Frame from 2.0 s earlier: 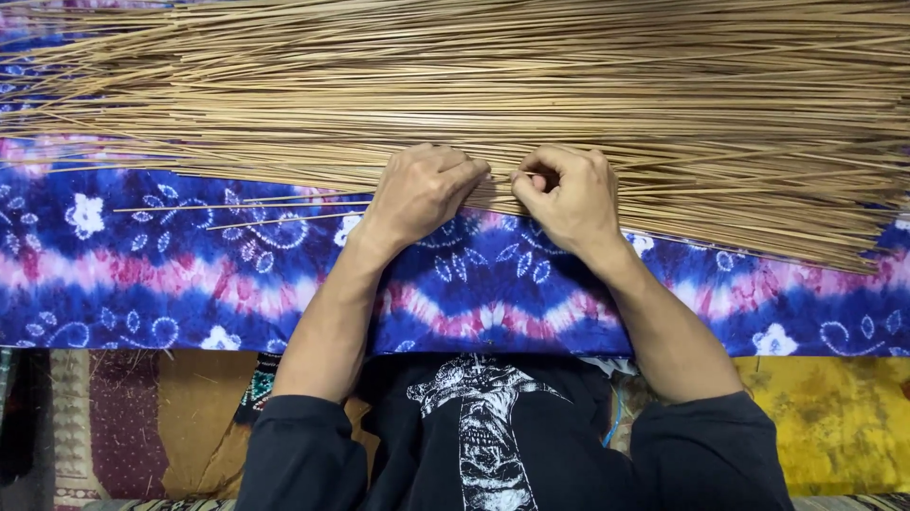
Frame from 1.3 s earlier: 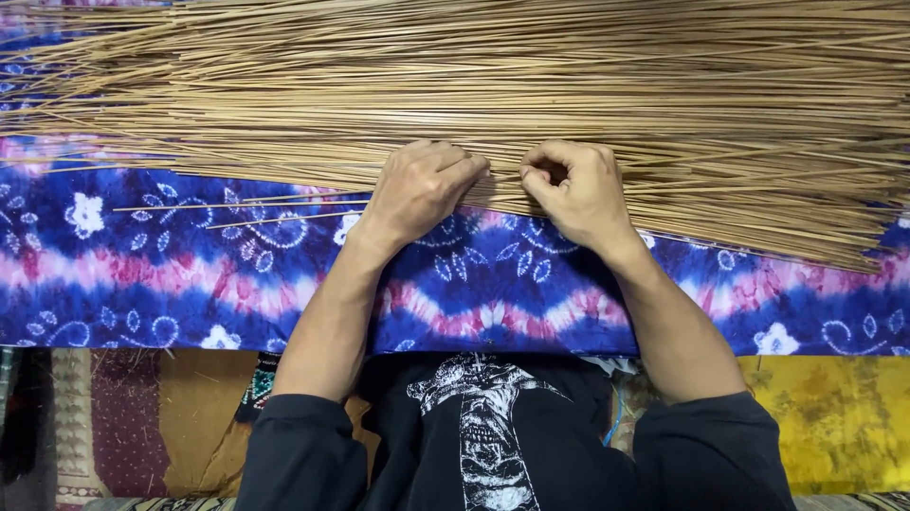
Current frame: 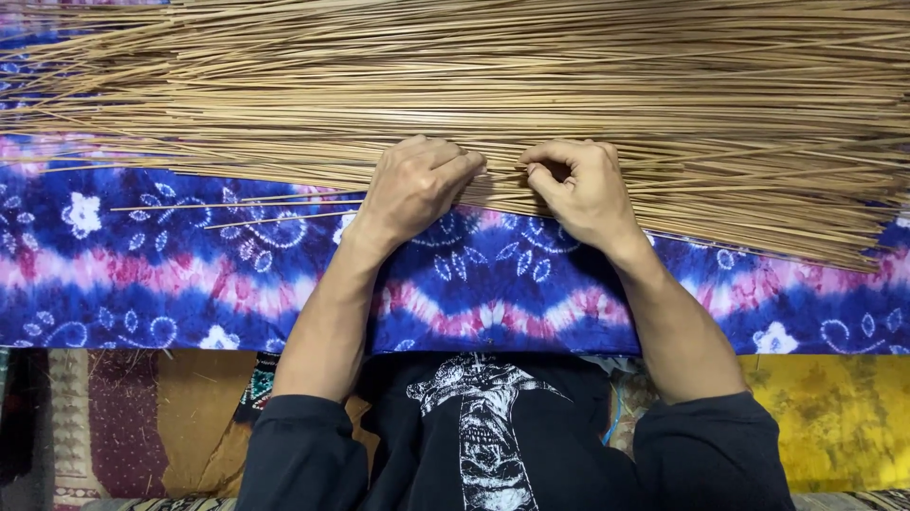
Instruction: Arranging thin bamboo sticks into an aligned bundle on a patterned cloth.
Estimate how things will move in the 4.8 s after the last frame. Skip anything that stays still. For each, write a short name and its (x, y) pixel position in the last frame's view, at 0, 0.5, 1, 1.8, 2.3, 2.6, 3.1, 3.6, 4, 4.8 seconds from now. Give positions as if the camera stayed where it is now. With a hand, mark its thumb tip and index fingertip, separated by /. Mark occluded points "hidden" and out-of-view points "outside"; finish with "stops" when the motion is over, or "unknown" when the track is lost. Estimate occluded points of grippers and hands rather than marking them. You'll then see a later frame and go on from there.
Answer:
right hand: (534, 171)/(520, 170) (531, 173)/(521, 168) (537, 170)/(529, 173) (531, 167)/(539, 170) (530, 166)/(540, 169) stops

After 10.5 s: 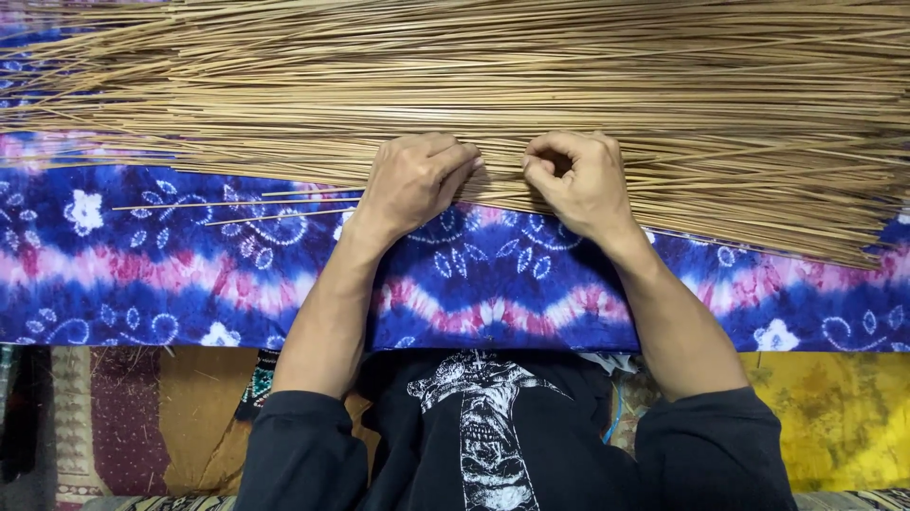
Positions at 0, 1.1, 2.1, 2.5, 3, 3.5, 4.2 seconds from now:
left hand: (472, 156)/(474, 158) (483, 160)/(482, 162) (477, 157)/(478, 157) (477, 159)/(476, 160) (477, 159)/(479, 160) (476, 160)/(478, 161) (461, 147)/(460, 147)
right hand: (532, 164)/(526, 163) (524, 169)/(519, 166) (529, 163)/(516, 162) (529, 166)/(527, 169) (525, 167)/(526, 167) (521, 165)/(524, 167) (554, 156)/(544, 154)

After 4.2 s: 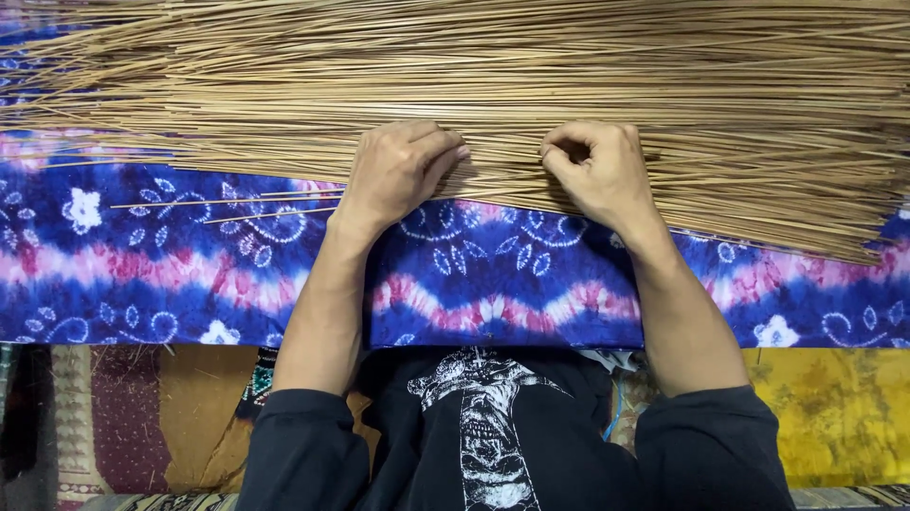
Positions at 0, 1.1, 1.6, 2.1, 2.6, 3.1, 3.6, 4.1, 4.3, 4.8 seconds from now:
left hand: (459, 146)/(457, 146) (484, 159)/(485, 160) (478, 161)/(480, 164) (468, 160)/(479, 157) (466, 156)/(473, 154) (461, 163)/(472, 160) (460, 165)/(469, 162) (460, 165)/(463, 167) (478, 170)/(483, 164) (472, 159)/(480, 158)
right hand: (552, 154)/(542, 152) (517, 161)/(525, 165) (517, 155)/(521, 156) (526, 147)/(531, 150) (537, 149)/(535, 147) (532, 153)/(531, 154) (526, 157)/(522, 157) (529, 156)/(531, 157) (522, 157)/(532, 159) (529, 159)/(518, 157)

